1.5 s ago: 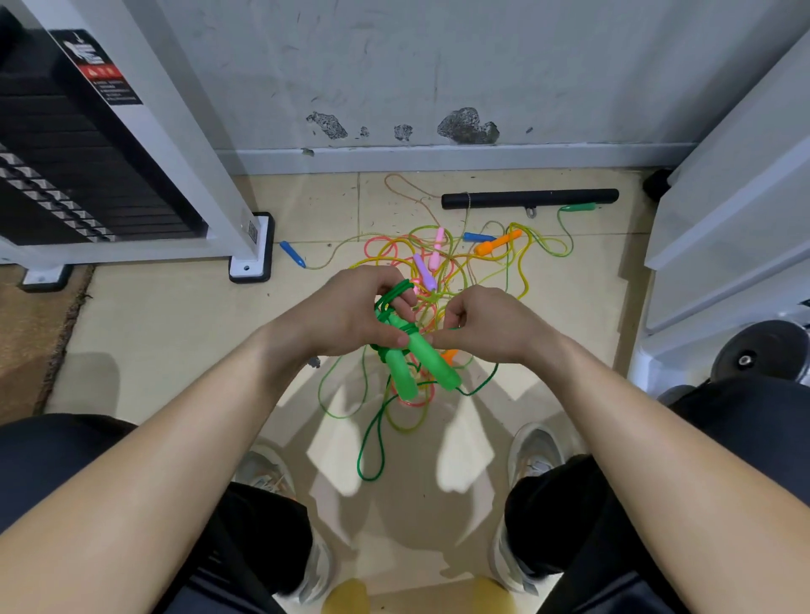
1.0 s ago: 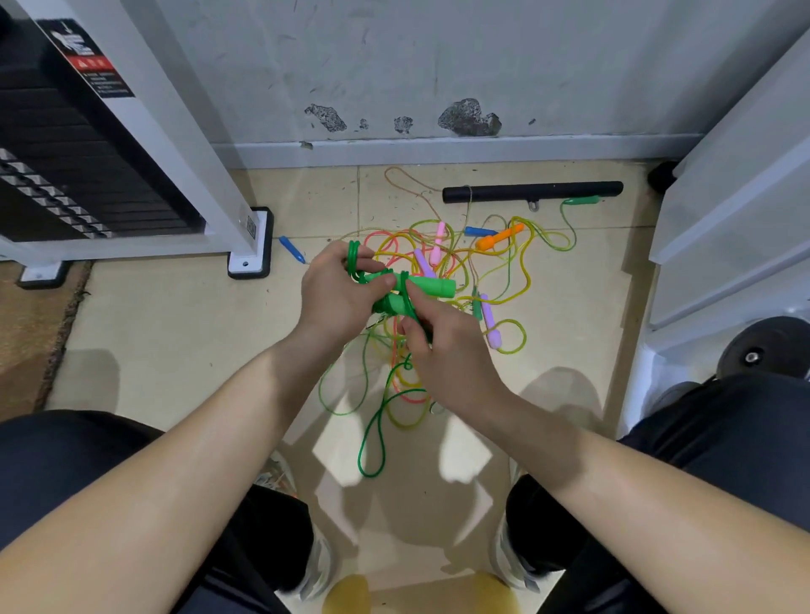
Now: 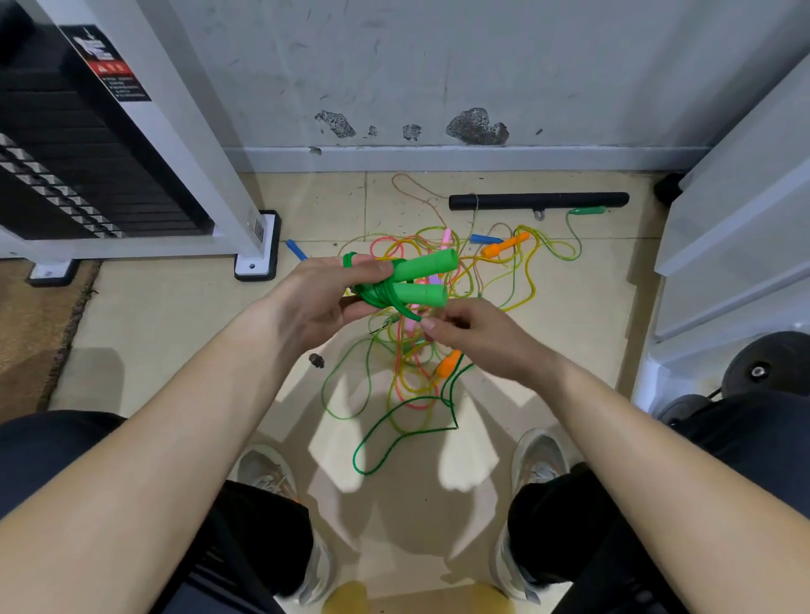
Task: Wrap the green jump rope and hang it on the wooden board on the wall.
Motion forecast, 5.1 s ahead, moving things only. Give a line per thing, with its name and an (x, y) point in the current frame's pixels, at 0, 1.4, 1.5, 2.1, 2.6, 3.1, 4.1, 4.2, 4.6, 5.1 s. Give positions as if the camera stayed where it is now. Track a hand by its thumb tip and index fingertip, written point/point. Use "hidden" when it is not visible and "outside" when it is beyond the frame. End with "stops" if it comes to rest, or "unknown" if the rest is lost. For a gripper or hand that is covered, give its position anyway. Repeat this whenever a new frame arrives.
green jump rope: (395, 284) (420, 318) (413, 308) (408, 295) (390, 273) (395, 263) (405, 281) (400, 273) (402, 285) (391, 279)
left hand: (391, 270)/(391, 271) (420, 307)/(403, 268) (413, 295)/(390, 265) (412, 279)/(387, 286) (384, 251)/(350, 245) (391, 245)/(367, 242) (411, 282)/(387, 241) (405, 270)/(370, 238) (412, 261)/(363, 270) (391, 254)/(356, 262)
right hand: (418, 322)/(424, 340) (447, 317)/(433, 309) (437, 312)/(426, 294) (411, 318)/(414, 304) (421, 313)/(410, 332) (424, 295)/(426, 316) (434, 298)/(426, 285) (421, 302)/(416, 276) (418, 321)/(409, 276) (417, 306)/(404, 329)

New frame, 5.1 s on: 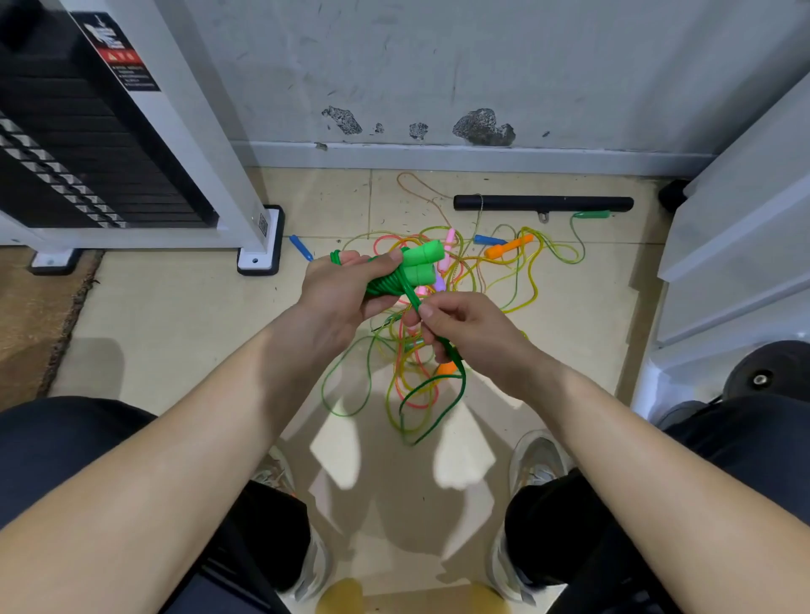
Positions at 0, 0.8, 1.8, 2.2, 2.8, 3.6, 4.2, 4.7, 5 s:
green jump rope: (397, 276) (412, 338) (406, 286) (407, 287) (416, 305) (403, 308) (402, 294) (407, 285) (411, 293)
left hand: (398, 252)/(362, 258) (423, 347)/(423, 302) (419, 279)/(370, 261) (402, 259)/(396, 275) (412, 287)/(409, 268) (409, 307)/(384, 269) (400, 276)/(371, 275) (404, 270)/(396, 267) (412, 279)/(422, 276)
right hand: (423, 304)/(410, 327) (441, 340)/(476, 332) (424, 323)/(408, 286) (425, 331)/(410, 295) (438, 330)/(455, 347) (422, 330)/(406, 305) (421, 316)/(420, 308) (451, 283)/(462, 290) (453, 291)/(450, 303)

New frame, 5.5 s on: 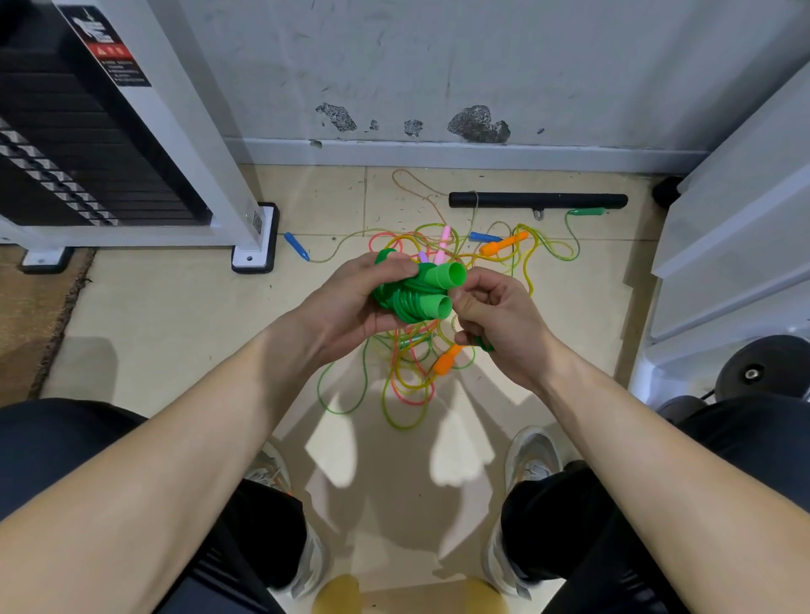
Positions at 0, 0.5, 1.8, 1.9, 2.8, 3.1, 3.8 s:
green jump rope: (413, 292) (419, 298) (411, 325) (411, 323) (443, 346) (440, 339) (433, 358)
left hand: (425, 273)/(415, 262) (436, 284)/(433, 288) (417, 318)/(433, 301) (417, 317)/(426, 293) (457, 379)/(442, 308) (458, 368)/(437, 297) (412, 303)/(433, 311)
right hand: (445, 294)/(450, 300) (440, 294)/(456, 304) (438, 330)/(448, 329) (438, 327)/(448, 326) (447, 291)/(449, 311) (450, 283)/(423, 284) (435, 304)/(422, 295)

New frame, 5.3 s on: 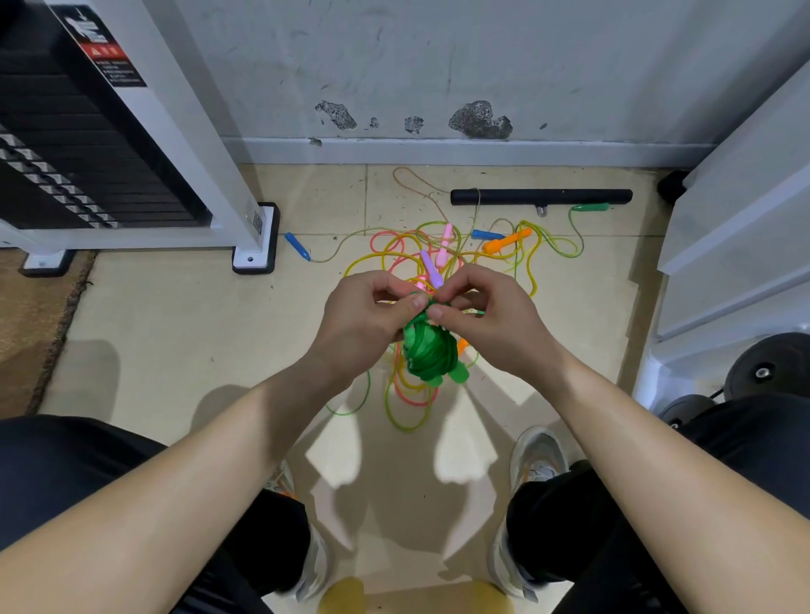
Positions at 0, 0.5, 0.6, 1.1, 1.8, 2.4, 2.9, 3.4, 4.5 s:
green jump rope: (429, 348) (427, 350) (429, 350) (425, 355) (431, 338) (426, 117) hidden hidden hidden
left hand: (425, 296)/(418, 302) (414, 289)/(409, 297) (413, 290)/(407, 296) (396, 281)/(395, 296) (418, 272)/(412, 274) (426, 62)/(423, 76) unknown
right hand: (428, 312)/(440, 304) (410, 336)/(429, 321) (411, 337)/(430, 320) (406, 340)/(431, 332) (432, 290)/(430, 294) (436, 68)/(437, 70) unknown

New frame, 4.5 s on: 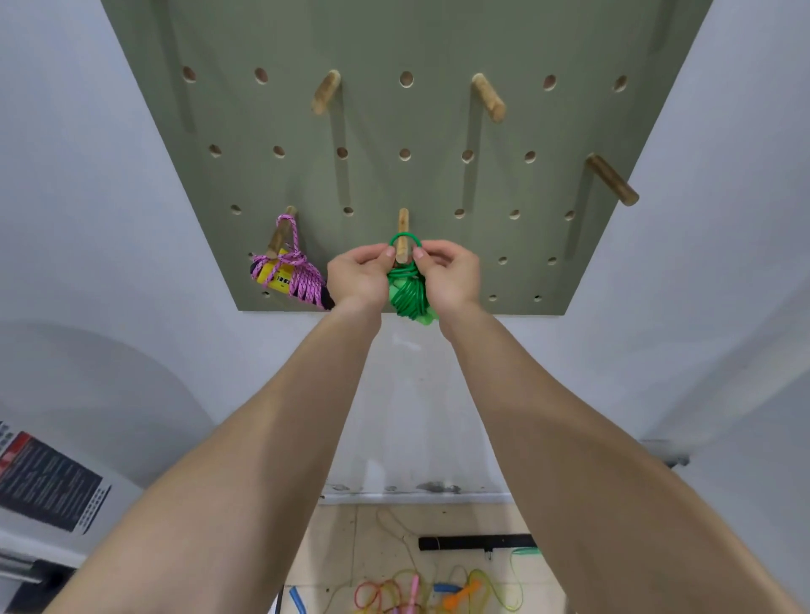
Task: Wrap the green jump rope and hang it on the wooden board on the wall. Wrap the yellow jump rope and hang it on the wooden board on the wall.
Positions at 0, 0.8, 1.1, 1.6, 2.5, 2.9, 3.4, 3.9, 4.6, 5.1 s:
green jump rope: (409, 290) (396, 275) (396, 275) (396, 275) hidden hidden hidden hidden hidden hidden
yellow jump rope with orange handles: (456, 600) (456, 600) (456, 600) (456, 600) (456, 600) (456, 600) (456, 600) (456, 600) outside outside
left hand: (391, 254)/(390, 252) (365, 270)/(350, 252) (315, 333)/(297, 316) (302, 414)/(287, 369) (358, 593)/(348, 569) outside outside outside outside outside
right hand: (419, 253)/(418, 249) (421, 276)/(436, 254) (414, 332)/(435, 299) (382, 421)/(407, 370) (393, 594)/(399, 566) outside outside outside outside outside

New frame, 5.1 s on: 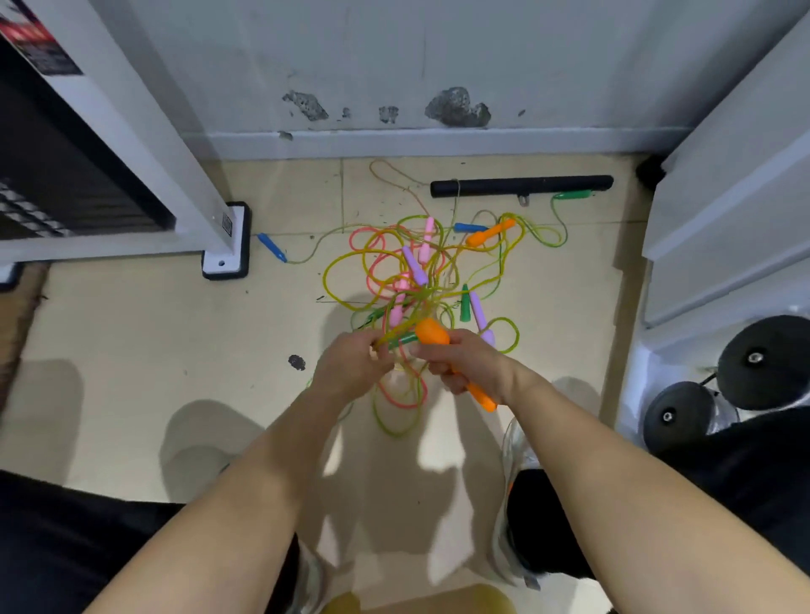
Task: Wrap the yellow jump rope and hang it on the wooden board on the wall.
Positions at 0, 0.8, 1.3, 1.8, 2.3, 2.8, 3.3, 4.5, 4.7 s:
yellow jump rope with orange handles: (428, 323) (419, 281) (488, 238) (425, 269) (439, 227) (507, 228) (427, 281) (476, 255) (435, 285)
left hand: (393, 355)/(380, 362) (309, 248)/(368, 270) (387, 335)/(389, 359) (368, 210)/(384, 228) (375, 308)/(376, 296) (372, 327)/(380, 350) (372, 179)/(400, 203) (411, 221)/(439, 241) (401, 205)/(427, 220)
right hand: (408, 352)/(430, 360) (418, 315)/(432, 333) (515, 187)/(521, 205) (418, 300)/(399, 310) (463, 184)/(466, 223) (585, 171)/(564, 199) (431, 288)/(418, 317) (512, 231)/(505, 259) (434, 272)/(411, 292)

